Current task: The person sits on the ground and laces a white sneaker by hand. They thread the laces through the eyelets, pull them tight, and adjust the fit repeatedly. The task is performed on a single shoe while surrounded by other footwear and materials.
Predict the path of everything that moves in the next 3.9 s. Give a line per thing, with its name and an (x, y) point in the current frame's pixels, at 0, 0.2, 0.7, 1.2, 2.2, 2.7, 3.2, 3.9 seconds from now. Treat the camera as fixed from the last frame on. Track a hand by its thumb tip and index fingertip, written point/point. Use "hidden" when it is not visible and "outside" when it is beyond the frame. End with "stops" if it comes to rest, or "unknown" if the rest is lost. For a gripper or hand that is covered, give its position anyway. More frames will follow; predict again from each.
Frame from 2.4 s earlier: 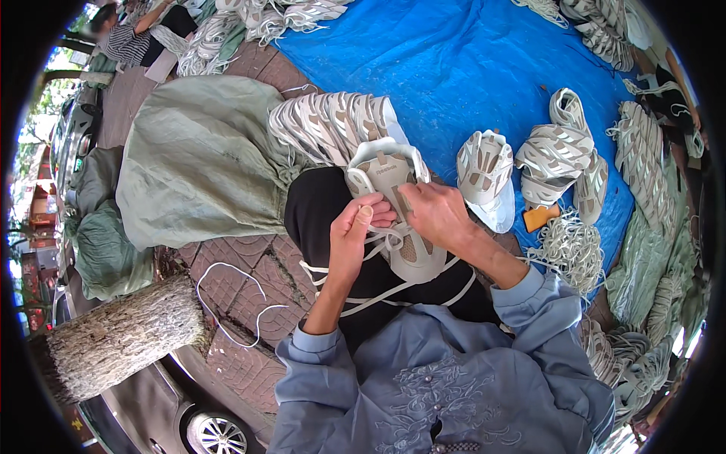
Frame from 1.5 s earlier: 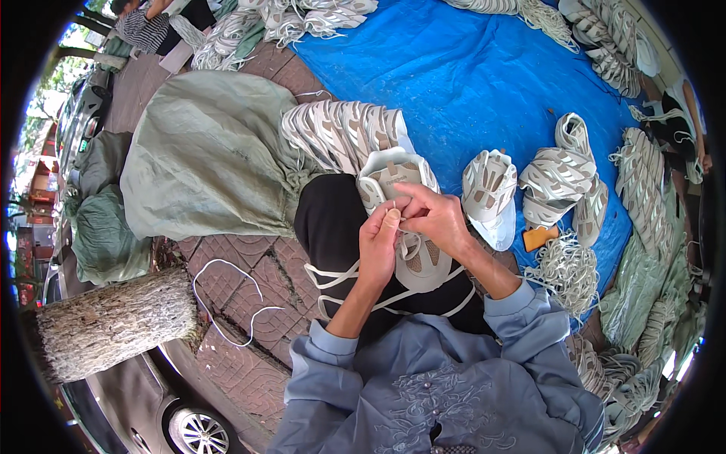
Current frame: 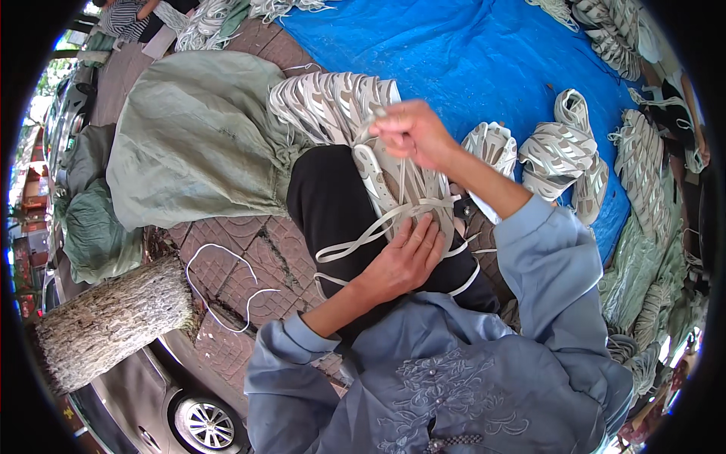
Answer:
white and beige sneaker upper: (406, 195) (407, 203) (421, 196) (418, 196) (416, 188) (418, 192) (417, 196) (418, 205)
flat off-white shoelace: (402, 199) (405, 157) (452, 150) (424, 131) (439, 129) (422, 128) (408, 128) (403, 174)
left hand: (421, 262)/(434, 237) (403, 288)/(414, 270) (409, 290)/(421, 276) (397, 236)/(393, 225) (429, 261)/(438, 248) (422, 265)/(431, 254) (407, 226)/(408, 221) (399, 229)/(406, 224)
right hand: (376, 123)/(375, 131) (389, 38)/(387, 47) outside outside outside unknown

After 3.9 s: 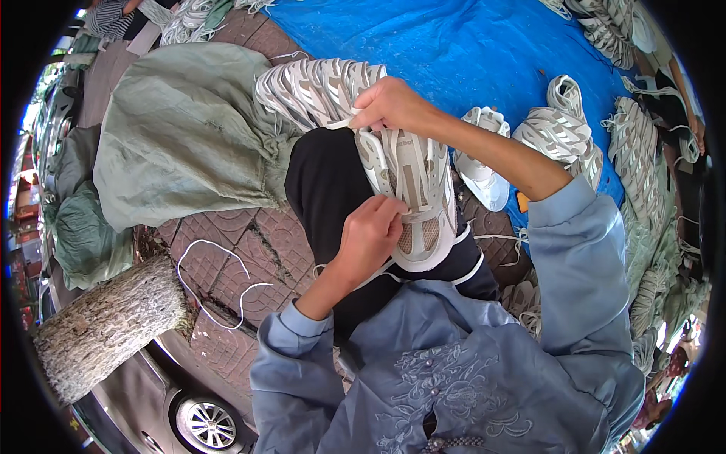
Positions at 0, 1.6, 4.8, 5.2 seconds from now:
white and beige sneaker upper: (413, 191) (409, 185) (421, 157) (420, 171)
flat off-white shoelace: (397, 159) (404, 149) (419, 159) (414, 177)
left hand: (394, 216)/(401, 211) (393, 216)/(398, 210) (106, 292)/(107, 288) (78, 299)/(86, 294)
right hand: (355, 123)/(373, 125) (366, 76)/(379, 85) unknown

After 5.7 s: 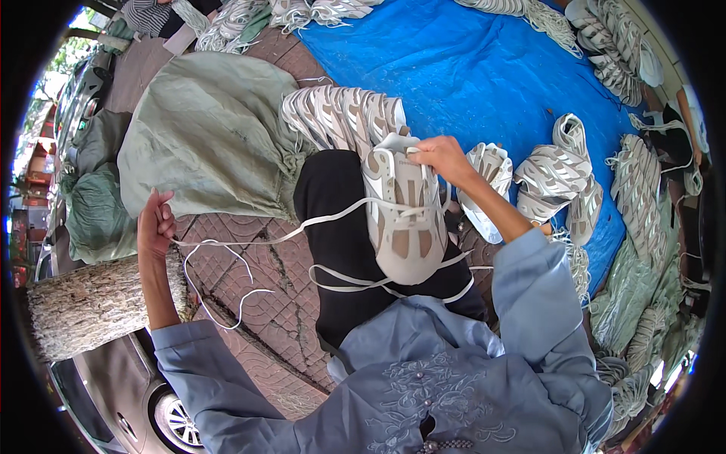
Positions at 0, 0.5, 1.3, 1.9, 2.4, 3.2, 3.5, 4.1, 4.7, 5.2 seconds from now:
flat off-white shoelace: (388, 205) (384, 211) (379, 217) (391, 222) (389, 215) (391, 225) (391, 225) (393, 227) (394, 228) (399, 223)
left hand: (156, 191)/(170, 193) (270, 169)/(284, 170) (352, 201)/(362, 197) (393, 230)/(386, 223) (375, 212)/(375, 208) (376, 226)/(376, 228) (379, 229)/(378, 230) (378, 231)/(378, 226) (383, 226)/(383, 220) (379, 223)/(379, 214)
right hand: (411, 158)/(417, 161) (416, 156)/(416, 155) (399, 228)/(393, 218) (393, 223)/(391, 218) (400, 215)/(399, 213) (398, 223)/(396, 221) (399, 223)/(397, 221) (401, 225)/(398, 224) (404, 228)/(401, 224) (402, 221)/(399, 217)

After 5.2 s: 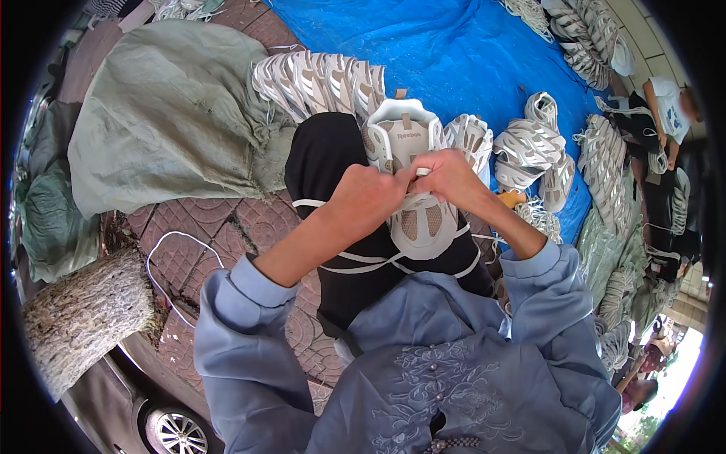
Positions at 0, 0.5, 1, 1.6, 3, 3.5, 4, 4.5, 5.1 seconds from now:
white and beige sneaker upper: (413, 178) (410, 179) (414, 176) (421, 166) (420, 166) (413, 173) stops
flat off-white shoelace: (412, 191) (404, 194) (419, 187) (432, 173) (429, 179) (423, 189) (430, 186) stops
left hand: (389, 192)/(390, 181) (379, 197)/(381, 195) (412, 191)/(397, 195) (422, 182)/(431, 185) (430, 180)/(434, 164) (418, 156)/(413, 159) (427, 170)/(422, 169) (427, 169)/(424, 172) (431, 173)/(431, 176)
right hand: (415, 188)/(411, 184) (404, 189)/(403, 185) (425, 177)/(423, 177) (434, 137)/(419, 140) (429, 193)/(426, 177) (443, 184)/(441, 181) (448, 185)/(451, 183) (439, 181)/(445, 183) (438, 187)/(443, 185)

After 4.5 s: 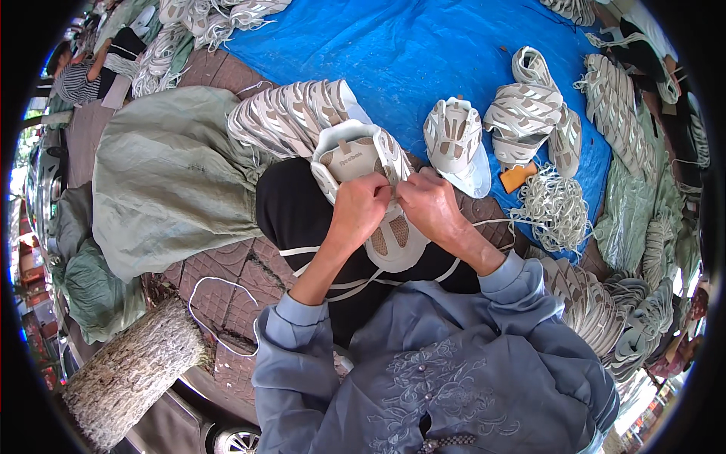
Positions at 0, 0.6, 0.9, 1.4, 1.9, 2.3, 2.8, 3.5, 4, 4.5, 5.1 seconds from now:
flat off-white shoelace: (392, 207) (397, 205) (398, 203) (398, 201) (398, 200) (382, 199) (353, 220) (362, 229) (374, 196) stops
left hand: (386, 188)/(386, 191) (391, 192)/(393, 194) (389, 192)/(391, 194) (387, 194)/(394, 192) (397, 192)/(394, 195) (356, 189)/(356, 190) (347, 159)/(357, 164) (363, 210)/(370, 197) (360, 186)/(364, 181) (103, 278)/(105, 271) (353, 225)/(352, 217)
right hand: (405, 195)/(410, 196) (404, 201)/(409, 199) (406, 202)/(411, 198) (409, 203)/(403, 185) (408, 201)/(412, 192) (405, 200)/(399, 182) (369, 224)/(365, 208) (381, 232)/(382, 231) (393, 211)/(394, 205) (564, 13)/(564, 14) (406, 197)/(391, 192)

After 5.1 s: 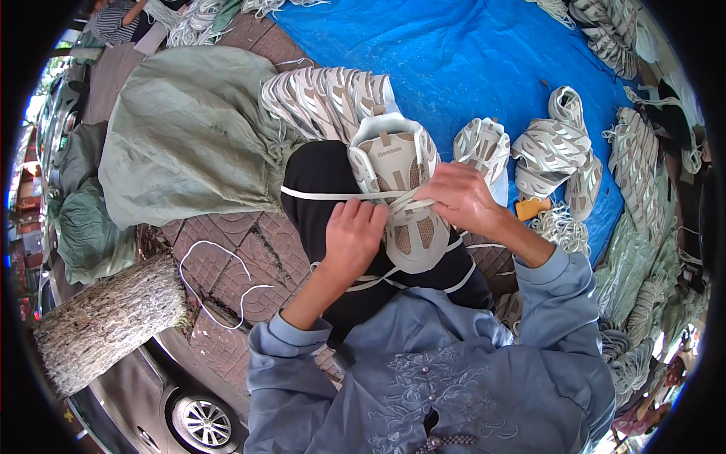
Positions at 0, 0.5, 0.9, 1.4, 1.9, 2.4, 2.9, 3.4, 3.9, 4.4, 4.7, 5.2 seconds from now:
flat off-white shoelace: (402, 201) (400, 201) (402, 202) (389, 202) (382, 197) (393, 196) (395, 198) (399, 194) (400, 189) (405, 184) (406, 185) (401, 189)
left hand: (375, 220)/(377, 212) (370, 218)/(376, 211) (362, 200)/(382, 178) (241, 180)/(251, 171) (163, 158)/(166, 154) (388, 236)/(381, 223) (378, 224)/(377, 220) (360, 196)/(364, 190) (370, 208)/(373, 203) (387, 208)/(396, 192) (390, 215)/(391, 204) (382, 201)/(383, 195)
right hand: (433, 204)/(421, 196) (435, 208)/(438, 203) (438, 219)/(446, 209) (423, 204)/(423, 198) (416, 194)/(404, 193) (427, 152)/(419, 151) (430, 161)/(413, 149) (449, 149)/(440, 139) (481, 102)/(482, 81) (458, 94)/(455, 81) (455, 111)/(449, 97) (453, 111)/(451, 94)

